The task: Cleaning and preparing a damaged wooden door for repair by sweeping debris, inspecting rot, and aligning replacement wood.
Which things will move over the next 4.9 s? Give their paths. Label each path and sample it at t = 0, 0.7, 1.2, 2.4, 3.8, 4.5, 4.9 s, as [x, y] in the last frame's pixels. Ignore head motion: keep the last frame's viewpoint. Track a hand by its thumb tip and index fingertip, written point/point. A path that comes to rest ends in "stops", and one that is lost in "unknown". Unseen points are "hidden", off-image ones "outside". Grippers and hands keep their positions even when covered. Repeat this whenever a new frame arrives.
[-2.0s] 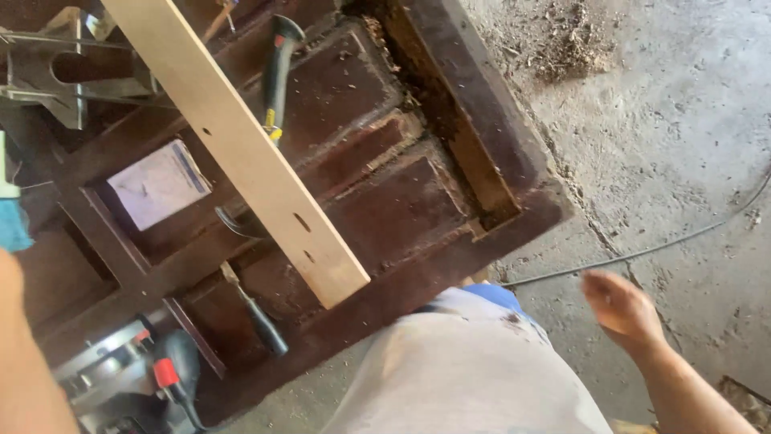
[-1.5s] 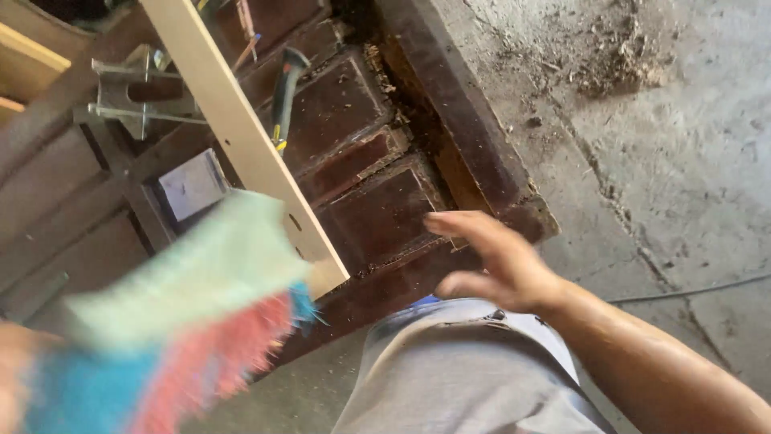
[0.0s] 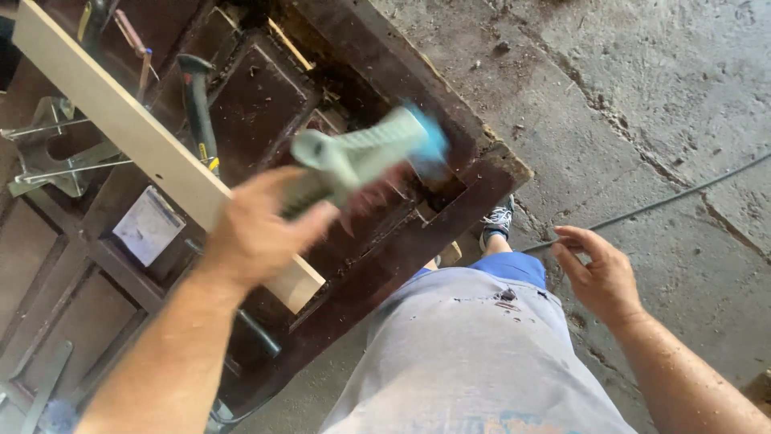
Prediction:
green broom head with red and blue bristles: [355, 166] [339, 157] [352, 186] [201, 27] [198, 9] [270, 17] outside
left hand: [334, 216]/[329, 186] [308, 193]/[315, 157] [321, 201]/[323, 184] [216, 62]/[204, 74] [216, 28]/[225, 56] [299, 13]/[283, 44] outside
right hand: [558, 251]/[556, 234] [569, 253]/[568, 237] [597, 258]/[595, 247] [711, 19]/[702, 16] outside outside outside

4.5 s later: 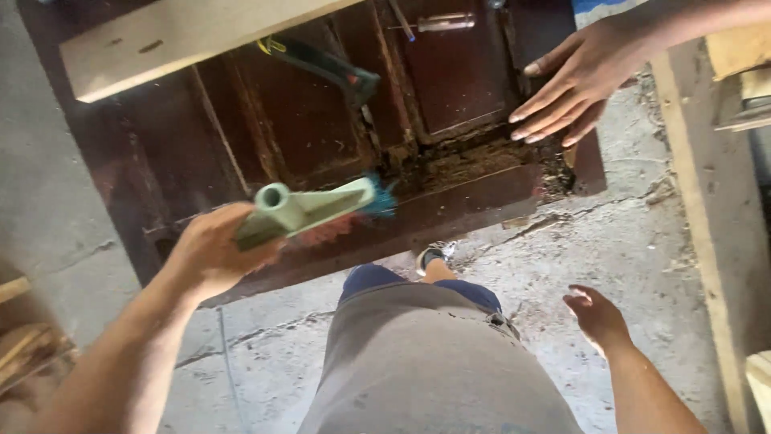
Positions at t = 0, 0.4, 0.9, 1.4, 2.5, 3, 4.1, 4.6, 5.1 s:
green broom head with red and blue bristles: [307, 215] [439, 174] [388, 179] [495, 139] [470, 284] [326, 313] [223, 331] [157, 306] [162, 304]
left hand: [278, 250]/[274, 218] [399, 201]/[399, 163] [357, 204]/[353, 177] [457, 179]/[457, 140] [444, 310]/[444, 280] [310, 338]/[298, 312] [208, 361]/[195, 330] [126, 295]/[110, 253] [134, 284]/[115, 240]
right hand: [566, 301]/[568, 289] [543, 306]/[545, 292] [523, 308]/[527, 299] [552, 314]/[552, 306] [595, 257]/[589, 241] [382, 203]/[395, 154] [241, 242]/[246, 202] [230, 281]/[234, 245] [380, 210]/[400, 172]

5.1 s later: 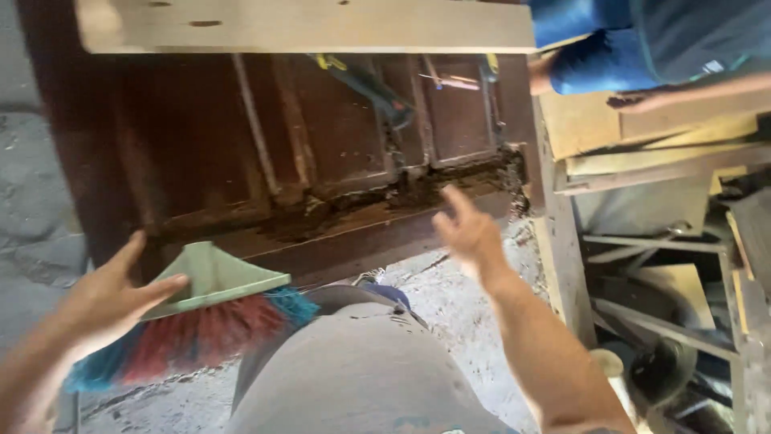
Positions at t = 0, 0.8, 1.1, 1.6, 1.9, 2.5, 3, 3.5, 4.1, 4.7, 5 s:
green broom head with red and blue bristles: [202, 305] [210, 298] [202, 297] [200, 305] [208, 310] [313, 304] [308, 277] [367, 204] [560, 187] [573, 170] [566, 161]
left hand: [185, 278]/[137, 230] [192, 276]/[147, 229] [183, 278]/[144, 227] [185, 283]/[155, 231] [186, 299]/[175, 249] [292, 291]/[271, 256] [287, 262]/[271, 233] [353, 235]/[332, 205] [530, 201]/[538, 173] [556, 181]/[542, 156] [545, 177]/[540, 152]
right hand: [438, 214]/[445, 188] [538, 172]/[531, 145] [548, 187]/[540, 170] [493, 244]/[489, 225] [537, 213]/[535, 188] [542, 196]/[537, 171] [541, 192]/[539, 171] [558, 208]/[549, 197] [517, 323]/[512, 319] [523, 304]/[517, 301] [517, 318]/[511, 316]

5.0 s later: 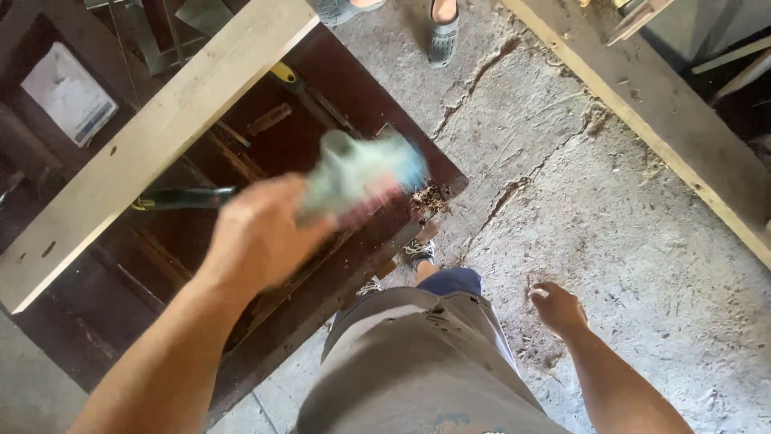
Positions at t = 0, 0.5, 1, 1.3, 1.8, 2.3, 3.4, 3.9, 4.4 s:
green broom head with red and blue bristles: [359, 178] [382, 182] [373, 189] [330, 155] [374, 186] [419, 256] outside outside outside
left hand: [328, 226]/[312, 198] [351, 223]/[338, 195] [329, 220]/[316, 191] [302, 212]/[286, 177] [338, 242]/[330, 212] [375, 264]/[369, 280] outside outside outside
right hand: [530, 294]/[530, 288] [519, 290]/[520, 282] [523, 290]/[526, 284] [524, 290]/[525, 283] [523, 285]/[525, 279] [520, 283]/[520, 277] [461, 272]/[462, 263] [440, 276]/[437, 266] [463, 277]/[447, 269]

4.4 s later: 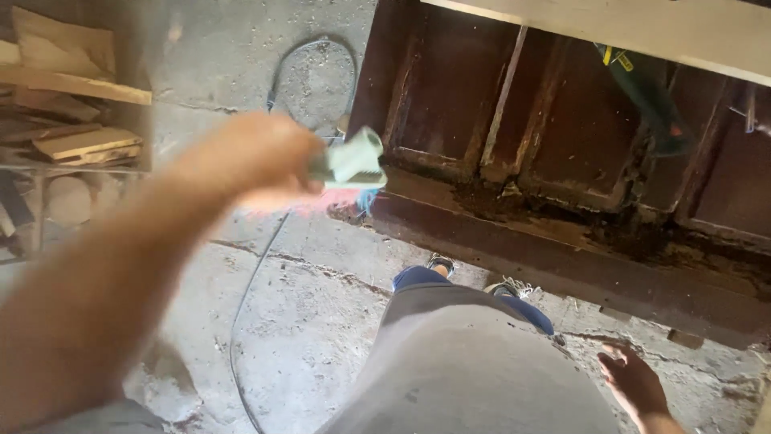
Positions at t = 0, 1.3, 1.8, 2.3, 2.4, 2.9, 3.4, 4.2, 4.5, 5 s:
green broom head with red and blue bristles: [337, 175] [358, 142] [367, 112] [432, 107] [391, 119] [483, 177] [588, 204] outside outside outside
left hand: [314, 195]/[313, 190] [332, 157]/[337, 151] [329, 130]/[336, 122] [381, 126]/[388, 118] [347, 126]/[357, 123] [444, 184]/[460, 159] [543, 210]/[564, 184] [752, 314]/outside [682, 291]/[711, 262] [597, 298]/[623, 286]
right hand: [611, 375]/[603, 354] [612, 362]/[611, 357] [593, 362]/[591, 350] [577, 345]/[582, 342] [573, 345]/[578, 342] [573, 354]/[584, 347] [670, 357]/[664, 340] [769, 372]/outside outside outside

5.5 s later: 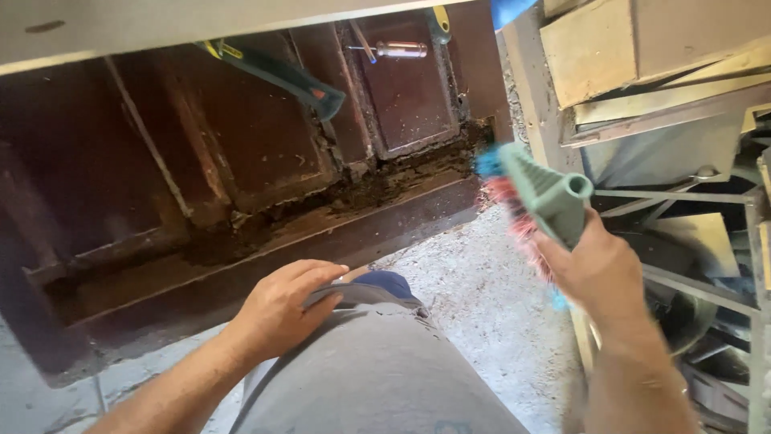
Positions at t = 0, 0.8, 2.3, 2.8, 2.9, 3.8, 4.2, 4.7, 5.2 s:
green broom head with red and blue bristles: [536, 211] [569, 245] [547, 168] [214, 286] [224, 272] [445, 246] [338, 273] [42, 185] outside
left hand: [337, 295]/[347, 270] [433, 260]/[441, 238] [299, 306]/[281, 275] [202, 359]/[186, 327] [172, 372]/[152, 340] [236, 310]/[214, 270] [285, 317]/[271, 267] outside outside
right hand: [538, 240]/[567, 233] [581, 274]/[593, 252] [560, 207]/[557, 191] [267, 307]/[230, 271] [272, 294]/[232, 259] [460, 289]/[479, 272] [379, 299]/[374, 257] [403, 242]/[405, 200] [357, 318]/[360, 292]

